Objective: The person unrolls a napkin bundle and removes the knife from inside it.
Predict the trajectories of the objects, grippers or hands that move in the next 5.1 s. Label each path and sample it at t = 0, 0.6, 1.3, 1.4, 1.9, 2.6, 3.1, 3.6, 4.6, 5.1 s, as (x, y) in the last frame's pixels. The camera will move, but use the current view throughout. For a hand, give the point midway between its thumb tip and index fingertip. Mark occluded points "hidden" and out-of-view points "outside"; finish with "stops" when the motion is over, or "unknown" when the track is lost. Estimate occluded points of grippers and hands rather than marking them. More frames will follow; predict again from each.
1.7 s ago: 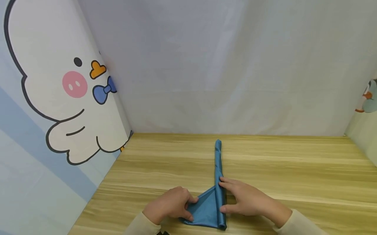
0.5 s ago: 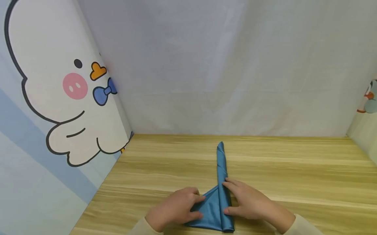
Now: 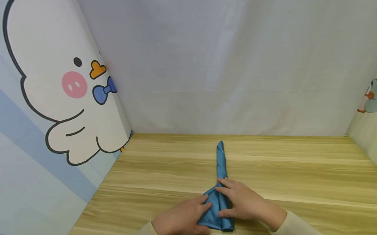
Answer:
blue satin napkin: (215, 201) (213, 200) (207, 198) (204, 198) (201, 199) (201, 199) (201, 199) (202, 199) (204, 199) (207, 199)
left hand: (209, 211) (202, 208) (196, 205) (193, 206) (197, 192) (196, 198) stops
right hand: (212, 195) (212, 193) (205, 192) (203, 192) (200, 191) (197, 191) (198, 191) (200, 191) (208, 187) (215, 187)

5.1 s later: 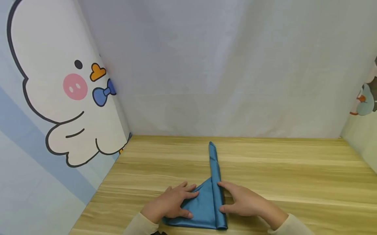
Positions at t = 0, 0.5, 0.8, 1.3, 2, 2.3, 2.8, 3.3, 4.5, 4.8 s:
blue satin napkin: (205, 200) (206, 200) (205, 200) (206, 199) (208, 200) (207, 200) (208, 200) (209, 200) (215, 200) (216, 200)
right hand: (213, 189) (209, 190) (204, 192) (208, 194) (211, 193) unknown

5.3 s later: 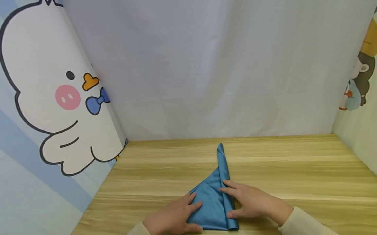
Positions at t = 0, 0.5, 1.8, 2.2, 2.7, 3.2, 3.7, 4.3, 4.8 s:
blue satin napkin: (210, 200) (205, 200) (185, 200) (183, 201) stops
left hand: (200, 210) (194, 208) (171, 208) unknown
right hand: (218, 196) (213, 196) (192, 197) (189, 198) (186, 199) (185, 196) (183, 195) (180, 198) (184, 198)

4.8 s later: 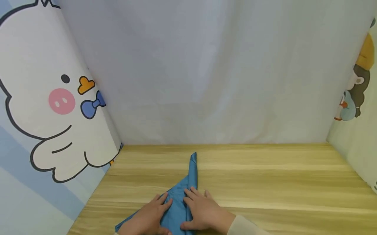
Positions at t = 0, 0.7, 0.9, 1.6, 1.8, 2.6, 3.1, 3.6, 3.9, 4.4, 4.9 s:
blue satin napkin: (177, 209) (178, 208) (178, 207) (181, 207) (180, 206) (181, 206) stops
right hand: (179, 206) (182, 207) (183, 206) (188, 204) (191, 204) (187, 208) (190, 212) (193, 211) (194, 211) stops

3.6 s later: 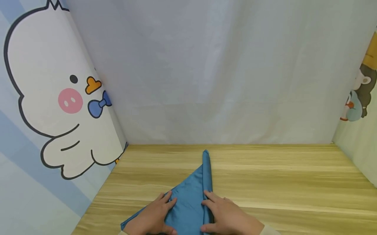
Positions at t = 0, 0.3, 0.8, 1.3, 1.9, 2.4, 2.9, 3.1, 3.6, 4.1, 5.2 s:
right hand: (197, 210) (198, 209) (199, 209) (199, 207) (202, 207) (204, 205) (210, 205) (214, 205) (210, 202) (197, 205) (199, 203)

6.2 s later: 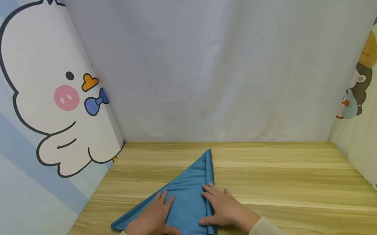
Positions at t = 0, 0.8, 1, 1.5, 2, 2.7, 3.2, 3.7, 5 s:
blue satin napkin: (184, 202) (185, 202) (185, 202) (185, 202) (188, 202) (189, 202) stops

